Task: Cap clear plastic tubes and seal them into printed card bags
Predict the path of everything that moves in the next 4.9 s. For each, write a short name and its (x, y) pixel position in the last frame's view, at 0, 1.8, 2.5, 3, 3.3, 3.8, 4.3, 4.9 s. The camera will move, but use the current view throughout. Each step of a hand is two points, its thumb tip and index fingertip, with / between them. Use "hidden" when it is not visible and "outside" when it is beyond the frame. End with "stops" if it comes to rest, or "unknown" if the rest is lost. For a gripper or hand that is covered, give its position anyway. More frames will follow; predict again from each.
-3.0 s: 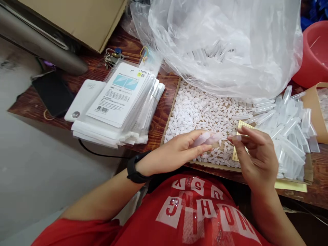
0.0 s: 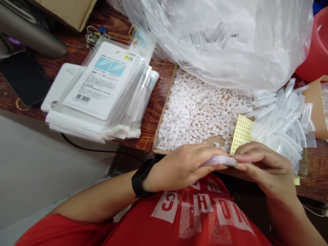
pair of clear plastic tubes: (217, 161) (219, 144) (228, 151) (230, 163) (227, 171) (225, 172) (224, 172) (224, 168)
clear plastic cap: hidden hidden hidden (263, 165) (244, 167) (240, 173) (236, 174) hidden
left hand: (221, 167)/(230, 160) (239, 146)/(234, 151) (248, 160)/(231, 166) (244, 173)/(234, 169) (239, 180)/(226, 180) (229, 180)/(219, 178) (229, 181)/(218, 180) (218, 168)/(215, 173)

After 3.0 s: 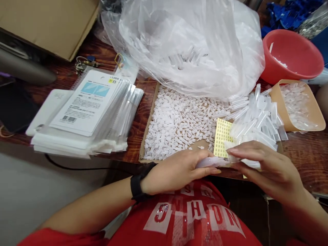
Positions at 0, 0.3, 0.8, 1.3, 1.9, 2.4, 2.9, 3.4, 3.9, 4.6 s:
pair of clear plastic tubes: (210, 163) (206, 170) (207, 172) (206, 172) (206, 169) (199, 155) (200, 154) (200, 160) (200, 170) (205, 179)
clear plastic cap: (233, 159) (217, 163) (219, 171) (216, 173) hidden hidden hidden hidden hidden hidden
clear plastic cap: hidden hidden hidden hidden hidden hidden (289, 103) (225, 160) (217, 165) (218, 171)
left hand: (221, 169)/(215, 168) (218, 178)/(209, 179) (212, 179)/(203, 179) (212, 181)/(203, 182) (202, 170)/(200, 175) (213, 160)/(204, 165) (216, 160)/(207, 168) (214, 171)/(206, 176) (203, 176)/(214, 166) (202, 173)/(209, 164)
right hand: (237, 163)/(230, 153) (227, 175)/(214, 168) (212, 179)/(215, 169) (213, 177)/(213, 169) (203, 178)/(215, 174) (287, 100)/(291, 104) (282, 107)/(282, 102) (231, 165)/(228, 159) (223, 170)/(215, 164) (216, 175)/(217, 174)

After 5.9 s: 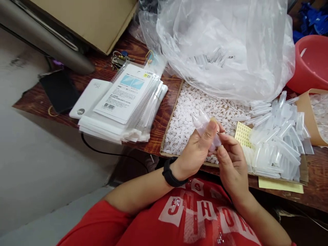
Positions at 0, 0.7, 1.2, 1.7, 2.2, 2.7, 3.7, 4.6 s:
pair of clear plastic tubes: (207, 131) (218, 139) (223, 148) (229, 141) (231, 143) (228, 139) (232, 152) hidden
clear bag with printed card: (124, 92) (124, 93) (64, 22) (190, 93) (190, 92) (205, 107) (216, 120) (218, 130)
white adhesive backing strip: hidden hidden hidden hidden hidden hidden (228, 164) (231, 171)
left hand: (218, 119)/(221, 135) (125, 81)/(110, 85) (78, 37)/(89, 26) (184, 95)/(190, 90) (187, 99)/(190, 94) (204, 112)/(205, 110) (226, 135)/(228, 128) (231, 150)/(226, 137)
right hand: (219, 149)/(220, 138) (225, 148)/(228, 137) (228, 157)/(232, 144) (235, 153)/(241, 144) (238, 155)/(244, 145) (233, 151)/(240, 142) (230, 160)/(246, 153) (228, 162)/(245, 161)

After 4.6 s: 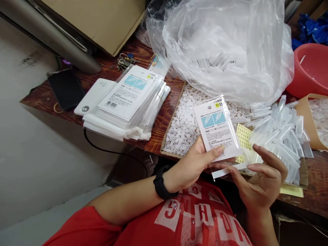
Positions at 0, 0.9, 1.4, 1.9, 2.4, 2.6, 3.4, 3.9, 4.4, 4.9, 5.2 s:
clear bag with printed card: (217, 130) (219, 137) (222, 141) (223, 139) (220, 138) (222, 137) (232, 125) (216, 117) (221, 123) (224, 128) (220, 137)
white adhesive backing strip: (229, 170) (218, 180) (221, 182) (220, 183) (224, 186) (224, 181) (239, 191) (253, 199) hidden hidden hidden
left hand: (230, 149)/(225, 136) (224, 144)/(228, 137) (229, 147)/(232, 138) (228, 147)/(232, 140) (224, 150)/(228, 137) (222, 146)/(213, 122) (223, 149)/(235, 137) (216, 137)/(221, 126) (221, 141)/(224, 131) (222, 144)/(227, 131) (217, 149)/(224, 137)
right hand: (227, 162)/(243, 160) (221, 162)/(222, 153) (223, 156)/(225, 156) (226, 160)/(227, 149) (236, 165)/(238, 148) (237, 165)/(235, 154) (214, 167)/(215, 165) (264, 180)/(268, 185) unknown

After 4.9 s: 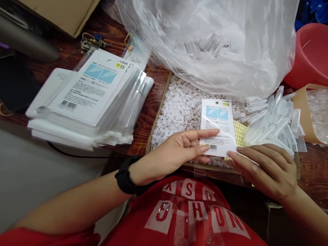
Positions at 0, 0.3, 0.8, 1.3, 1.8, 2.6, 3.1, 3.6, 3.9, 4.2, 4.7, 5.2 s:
clear bag with printed card: (218, 128) (214, 138) (210, 137) (207, 135) (208, 135) (207, 136) (209, 136) (212, 138) (209, 145) (209, 148) (206, 146) (206, 141)
left hand: (215, 148)/(221, 132) (210, 153)/(218, 138) (203, 159)/(218, 142) (205, 165)/(216, 141) (203, 159)/(216, 140) (202, 154)/(211, 135) (204, 162)/(214, 136) (203, 172)/(216, 140) (204, 180)/(217, 144) (206, 180)/(216, 145) (198, 155)/(207, 132) (201, 151)/(212, 134)
right hand: (237, 160)/(230, 156) (241, 161)/(230, 157) (210, 165)/(209, 164) (208, 157)/(208, 157) (207, 155)/(208, 156) (205, 156)/(208, 158) (211, 160)/(207, 156) (209, 166)/(207, 165) (209, 175)/(206, 177) (210, 182)/(206, 186) (209, 188)/(208, 189) (206, 183)/(200, 184)

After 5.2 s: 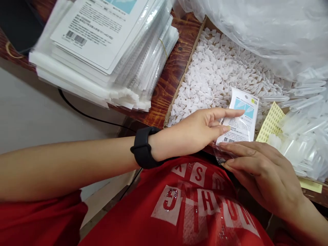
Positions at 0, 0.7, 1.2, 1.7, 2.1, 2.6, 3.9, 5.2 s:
clear bag with printed card: (240, 121) (240, 120) (239, 119) (238, 118) (237, 124) (241, 111) (229, 144) (223, 140)
left hand: (233, 131)/(246, 114) (226, 147)/(245, 114) (234, 145)/(245, 117) (235, 131)/(241, 104) (230, 131)/(246, 109) (229, 122)/(247, 105) (216, 166)/(223, 141) (211, 170)/(223, 139)
right hand: (231, 167)/(225, 167) (231, 140)/(235, 142) (231, 139)/(234, 142) (232, 141)/(235, 140) (235, 155)/(236, 154) (229, 158)/(228, 159) (215, 180)/(212, 179) (215, 162)/(216, 165)

